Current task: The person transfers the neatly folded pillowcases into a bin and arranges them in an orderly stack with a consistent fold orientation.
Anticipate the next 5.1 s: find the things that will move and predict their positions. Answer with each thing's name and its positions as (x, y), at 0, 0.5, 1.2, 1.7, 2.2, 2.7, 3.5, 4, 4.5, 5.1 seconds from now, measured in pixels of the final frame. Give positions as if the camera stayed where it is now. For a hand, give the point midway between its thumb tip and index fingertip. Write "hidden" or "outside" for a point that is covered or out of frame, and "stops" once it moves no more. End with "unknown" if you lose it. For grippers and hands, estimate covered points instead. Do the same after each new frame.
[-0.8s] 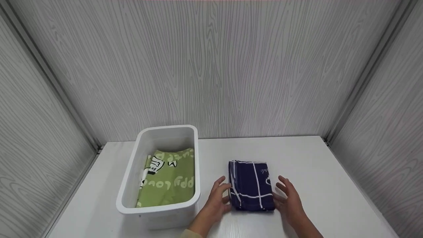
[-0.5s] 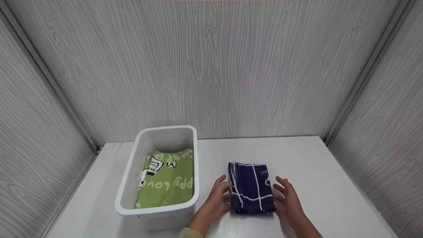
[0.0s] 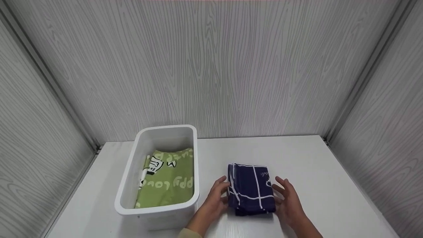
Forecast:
folded navy pillowcase with white grid lines: (251, 189) (247, 189) (249, 189) (251, 195) (249, 195) (246, 194) (246, 197) (246, 199) stops
left hand: (225, 177) (222, 176) (223, 178) (222, 180) (222, 177) (217, 177) (216, 175) (223, 174) (224, 177) (226, 183)
right hand: (277, 175) (276, 173) (279, 174) (277, 179) (270, 175) (268, 175) (271, 177) (267, 174) (263, 178) (259, 185)

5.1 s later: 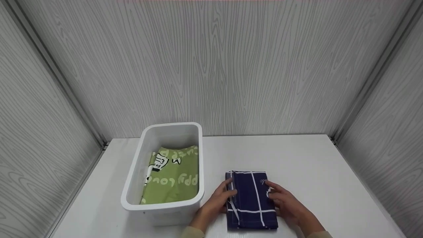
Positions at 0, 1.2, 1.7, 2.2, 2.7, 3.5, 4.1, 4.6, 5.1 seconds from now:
folded navy pillowcase with white grid lines: (251, 199) (251, 199) (252, 200) (255, 193) (255, 188) (249, 179) (239, 173) (229, 170) (218, 169)
left hand: (231, 181) (232, 188) (232, 188) (235, 182) (236, 176) (229, 166) (218, 161) (207, 158) (196, 158)
right hand: (264, 184) (264, 188) (264, 189) (269, 183) (271, 177) (267, 166) (257, 159) (247, 156) (237, 154)

